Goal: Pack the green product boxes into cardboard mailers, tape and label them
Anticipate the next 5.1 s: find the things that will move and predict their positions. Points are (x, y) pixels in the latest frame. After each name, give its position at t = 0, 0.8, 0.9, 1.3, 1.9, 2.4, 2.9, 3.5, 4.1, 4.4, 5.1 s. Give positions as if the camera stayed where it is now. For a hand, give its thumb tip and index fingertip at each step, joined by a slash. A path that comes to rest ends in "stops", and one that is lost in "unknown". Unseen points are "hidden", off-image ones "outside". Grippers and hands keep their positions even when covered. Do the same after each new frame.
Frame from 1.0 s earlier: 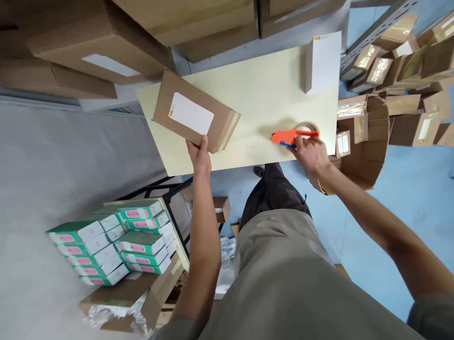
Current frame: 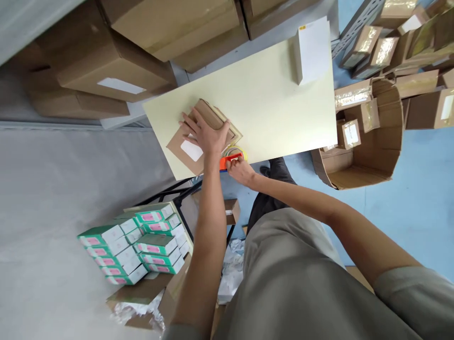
brown cardboard mailer box: (202, 138) (192, 141) (192, 144) (194, 144) (194, 144) (170, 149) (170, 149) (190, 146) (196, 147) (199, 147) (226, 126)
orange and blue tape dispenser: (231, 160) (238, 142) (241, 152) (252, 112) (239, 102) (217, 92) outside outside stops
left hand: (226, 123)/(199, 106) (228, 144)/(218, 124) (228, 151)/(224, 135) (224, 156)/(226, 138) (227, 158)/(227, 142) (190, 119)/(195, 120) outside (205, 156)/(208, 147) (206, 146)/(204, 131) (176, 103)/(179, 113) (216, 136)/(211, 136)
right hand: (233, 167)/(229, 167) (244, 148)/(238, 145) (250, 151)/(243, 151) (253, 123)/(257, 110) (233, 111)/(240, 109) (214, 106)/(222, 97) outside (234, 128)/(241, 131) (218, 125)/(226, 138) (224, 133)/(222, 151) (231, 123)/(254, 119)

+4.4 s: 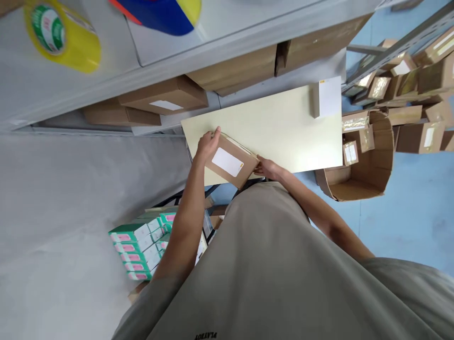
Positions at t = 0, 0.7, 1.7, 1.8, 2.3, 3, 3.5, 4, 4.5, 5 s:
brown cardboard mailer box: (231, 161) (257, 146) (262, 135) (261, 132) (261, 147) (259, 137) stops
white shipping label: hidden hidden hidden hidden hidden hidden (322, 97) (324, 96) (333, 112) (330, 123)
left hand: (221, 127)/(217, 132) (249, 153)/(241, 152) (253, 158)/(244, 148) (250, 155)/(244, 147) unknown
right hand: (255, 151)/(249, 165) (264, 145)/(280, 141) (282, 148)/(284, 134) unknown

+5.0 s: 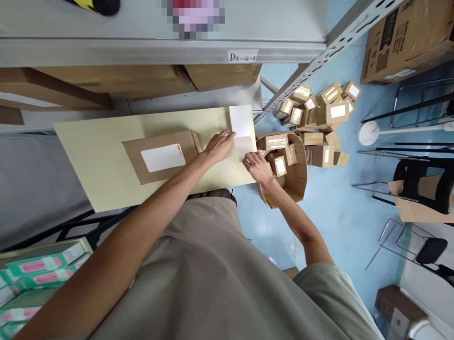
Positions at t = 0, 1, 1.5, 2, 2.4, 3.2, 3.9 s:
white shipping label: (245, 148) (188, 166) (128, 184) (100, 202) (57, 211) (109, 195) (136, 186)
left hand: (228, 148)/(236, 136) (163, 186)/(171, 181) (87, 220)/(110, 211) (39, 239)/(68, 229) (34, 238)/(59, 228) outside (105, 194)/(113, 196)
right hand: (247, 162)/(243, 165) (195, 159)/(211, 159) (128, 174)/(157, 170) (96, 192)/(127, 182) (31, 238)/(39, 234) (86, 206)/(110, 205) (122, 206)/(132, 202)

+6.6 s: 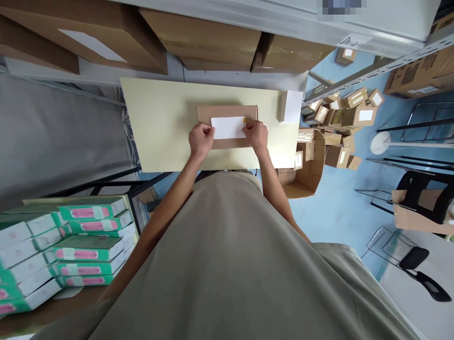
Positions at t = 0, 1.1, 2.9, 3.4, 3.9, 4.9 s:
brown cardboard mailer box: (228, 127) (227, 127) (227, 140) (227, 148) (296, 158) (327, 160)
left hand: (213, 129)/(212, 131) (213, 130)/(209, 130) (199, 147)/(192, 130) (203, 144)/(201, 137) (279, 162)/(273, 151) (317, 172)/(312, 170)
right hand: (244, 125)/(242, 126) (210, 138)/(218, 117) (258, 147)/(258, 140) (249, 156)/(251, 150) (327, 165)/(320, 156) (340, 167)/(334, 164)

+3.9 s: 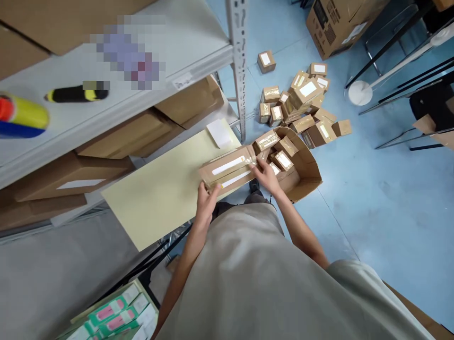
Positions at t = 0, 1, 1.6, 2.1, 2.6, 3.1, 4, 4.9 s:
brown cardboard mailer box: (229, 172) (278, 150) hidden hidden hidden hidden hidden hidden
green product box with pink picture: outside outside outside outside outside outside (126, 287) (130, 211)
left hand: (219, 183)/(213, 177) (276, 166)/(272, 167) (178, 261)/(186, 247) outside outside outside (138, 298)/(138, 298) (79, 216)/(79, 208)
right hand: (260, 160)/(259, 154) (300, 146)/(299, 145) (194, 216)/(196, 209) outside outside outside (110, 306)/(99, 299) (148, 222)/(159, 203)

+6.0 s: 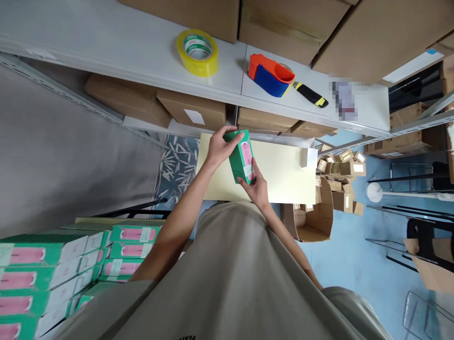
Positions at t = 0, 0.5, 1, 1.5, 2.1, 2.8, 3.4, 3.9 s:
green product box with pink picture: (242, 157) (244, 157) (245, 153) (261, 153) (259, 152) (253, 159) (261, 164) (259, 163)
left hand: (241, 134)/(237, 129) (236, 166)/(240, 151) (242, 165)/(234, 147) (251, 171)/(241, 158) (255, 168)/(244, 158) (253, 181)/(248, 173) (252, 179)/(241, 165) (242, 173)/(246, 174)
right hand: (237, 178)/(252, 159) (252, 172)/(249, 176) (254, 176)/(255, 160) (261, 170)/(253, 169) (258, 169)/(254, 165) (270, 157)/(258, 157) (264, 151)/(263, 143) (267, 148)/(262, 142)

